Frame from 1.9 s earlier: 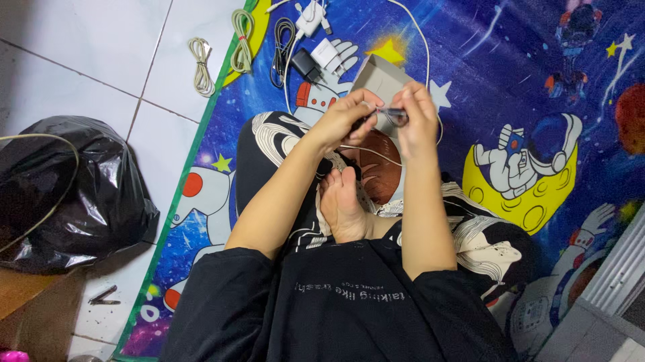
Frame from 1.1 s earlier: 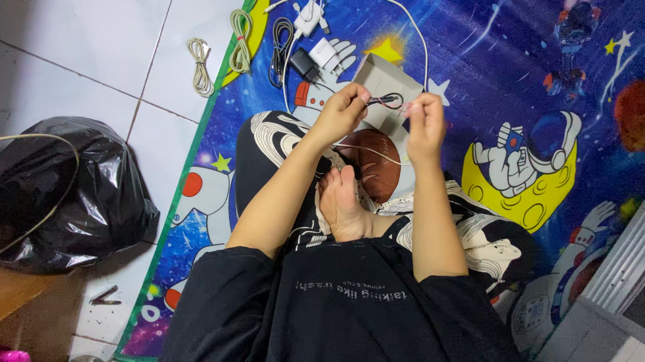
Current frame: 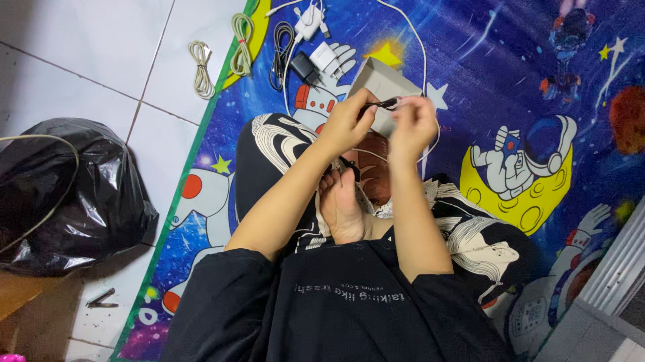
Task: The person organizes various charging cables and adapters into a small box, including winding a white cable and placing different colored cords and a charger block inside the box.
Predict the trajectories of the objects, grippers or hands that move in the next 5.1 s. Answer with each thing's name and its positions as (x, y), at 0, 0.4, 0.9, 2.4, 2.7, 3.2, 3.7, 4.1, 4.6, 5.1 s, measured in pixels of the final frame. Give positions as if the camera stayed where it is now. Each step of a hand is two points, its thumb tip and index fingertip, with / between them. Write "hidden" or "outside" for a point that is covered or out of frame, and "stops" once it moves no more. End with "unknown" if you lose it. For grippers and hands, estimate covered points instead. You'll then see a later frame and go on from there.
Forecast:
short black cable: (381, 105) (363, 79) (361, 78) (325, 62) (298, 44) (300, 41) (341, 58) (341, 59) (349, 96) (360, 86)
short white cable: (321, 23) (321, 23) (321, 23) (321, 23) outside (337, 22) (358, 64) (349, 67) (354, 86) (361, 91)
left hand: (375, 109)/(373, 105) (353, 85)/(355, 84) (347, 81)/(356, 81) (324, 63)/(331, 64) (304, 51)/(311, 60) (305, 48)/(316, 52) (343, 69)/(345, 80) (342, 73)/(347, 86) (350, 87)/(361, 100) (356, 99)/(358, 112)
right hand: (406, 100)/(404, 102) (368, 118)/(369, 119) (418, 116)/(421, 107) (357, 40)/(349, 40) (311, 5)/outside (347, 21)/(357, 9) (354, 70)/(363, 67) (348, 78)/(356, 74) (358, 84)/(360, 83) (362, 95)/(356, 76)

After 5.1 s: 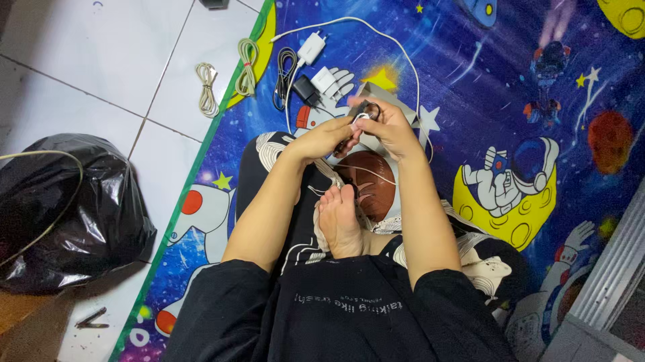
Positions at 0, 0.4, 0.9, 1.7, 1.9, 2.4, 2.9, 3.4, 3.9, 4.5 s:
short black cable: (358, 115) (355, 104) (372, 112) (354, 110) (348, 108) (364, 123) (375, 139) (364, 105) (377, 126) (365, 104)
short white cable: (360, 120) (353, 108) (369, 116) (358, 110) (351, 105) (366, 124) (374, 137) (364, 111) (375, 127) (365, 111)
left hand: (355, 127)/(356, 138) (347, 116)/(353, 126) (363, 127)/(369, 122) (354, 114)/(364, 116) (348, 107)/(357, 113) (360, 127)/(366, 136) (359, 137)/(359, 144) (358, 118)/(355, 122) (362, 132)/(365, 127) (355, 121)/(357, 126)
right hand: (360, 123)/(355, 106) (393, 107)/(385, 86) (390, 122)/(393, 84) (378, 113)/(377, 91) (372, 121)/(371, 121) (389, 129)/(402, 102) (363, 147)/(369, 128) (383, 153)/(395, 142) (397, 128)/(402, 101) (363, 145)/(388, 122)

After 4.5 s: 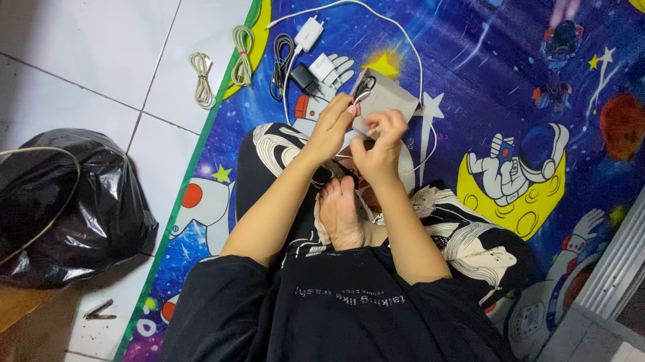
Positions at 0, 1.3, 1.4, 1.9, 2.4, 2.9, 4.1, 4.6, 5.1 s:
short black cable: (363, 89) (373, 118) (373, 115) (370, 115) (230, 65) (238, 71) (259, 84) stops
short white cable: (361, 98) (371, 117) (374, 114) (375, 115) (231, 63) (239, 75) (258, 90) stops
long white cable: (420, 68) (420, 68) (420, 68) (420, 68) (420, 68) (420, 68) (423, 166) (435, 165) (387, 173)
white charger block: (308, 33) (308, 33) (308, 33) (308, 33) (308, 33) (308, 33) (308, 33) (317, 76) (306, 72)
left hand: (352, 108)/(355, 113) (364, 127)/(368, 115) (365, 128)/(371, 111) (353, 115)/(360, 105) (234, 65)/(231, 58) (226, 83)/(219, 63) (297, 94)/(304, 84) (292, 48)/(294, 45) (330, 77)/(319, 77)
right hand: (361, 133)/(386, 109) (388, 117)/(404, 94) (385, 115)/(395, 98) (395, 106)/(393, 108) (411, 122)/(409, 112) (478, 158)/(474, 154) (385, 159)/(386, 156) (450, 178)/(447, 176) (400, 175)/(405, 166)

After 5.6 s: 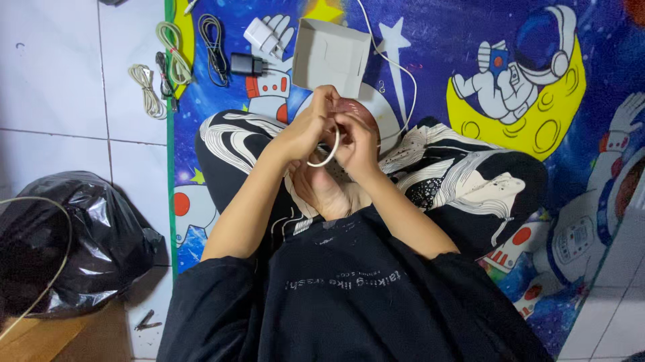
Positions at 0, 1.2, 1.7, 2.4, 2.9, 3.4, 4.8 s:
long white cable: (333, 151) (369, 166) (361, 176) (376, 214) (368, 218) (352, 223) (374, 158)
white charger block: (324, 113) (318, 139) (315, 149) (331, 236) (323, 246) (318, 249) (224, 52)
left hand: (333, 127)/(336, 97) (332, 146)/(328, 136) (334, 162)/(333, 152) (333, 247)/(348, 216) (330, 258)/(344, 219) (324, 258)/(340, 221) (351, 142)/(353, 140)
right hand: (326, 134)/(332, 118) (338, 149)/(335, 139) (337, 159)/(335, 153) (339, 237)/(339, 232) (335, 247)/(335, 241) (334, 251)/(330, 244) (333, 165)/(327, 158)

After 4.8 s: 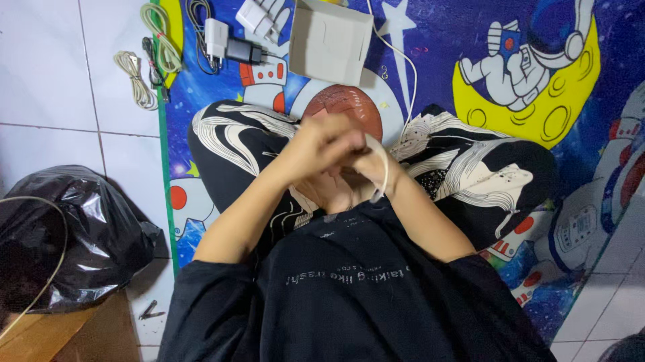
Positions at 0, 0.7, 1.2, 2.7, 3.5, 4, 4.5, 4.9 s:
long white cable: (381, 156) (344, 73) (284, 91) (348, 76) (350, 76) (350, 76) (326, 112) (344, 113)
left hand: (357, 138)/(358, 136) (324, 76)/(335, 78) (244, 51)/(268, 54) (337, 78)/(339, 64) (346, 79)/(359, 73) (335, 72)/(343, 80) (259, 44)/(281, 56) (336, 79)/(341, 66)
right hand: (337, 159)/(331, 152) (342, 115)/(346, 117) (334, 132)/(334, 128) (351, 69)/(347, 67) (363, 50)/(364, 54) (375, 57)/(364, 50) (387, 83)/(374, 81) (347, 110)/(348, 94)

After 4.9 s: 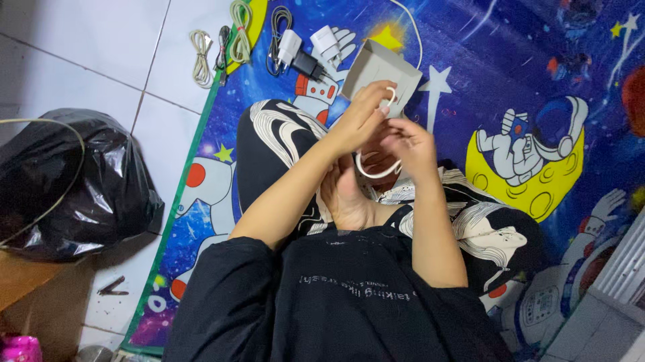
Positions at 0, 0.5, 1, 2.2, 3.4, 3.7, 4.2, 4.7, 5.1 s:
long white cable: (379, 141) (384, 127) (393, 110) (343, 94) (389, 101) (374, 85) (344, 90) (367, 85) (374, 74)
left hand: (385, 110)/(391, 100) (379, 120)/(394, 80) (386, 118)/(389, 99) (337, 62)/(344, 69) (389, 115)/(394, 108) (377, 95)/(381, 99) (340, 62)/(347, 58) (359, 77)/(379, 83) (369, 84)/(374, 96)
right hand: (381, 139)/(383, 126) (384, 125)/(383, 103) (403, 99)/(400, 88) (370, 153)/(371, 147) (391, 88)/(408, 78) (391, 92)/(411, 71) (407, 123)/(409, 117) (386, 69)/(385, 73) (388, 65)/(388, 67)

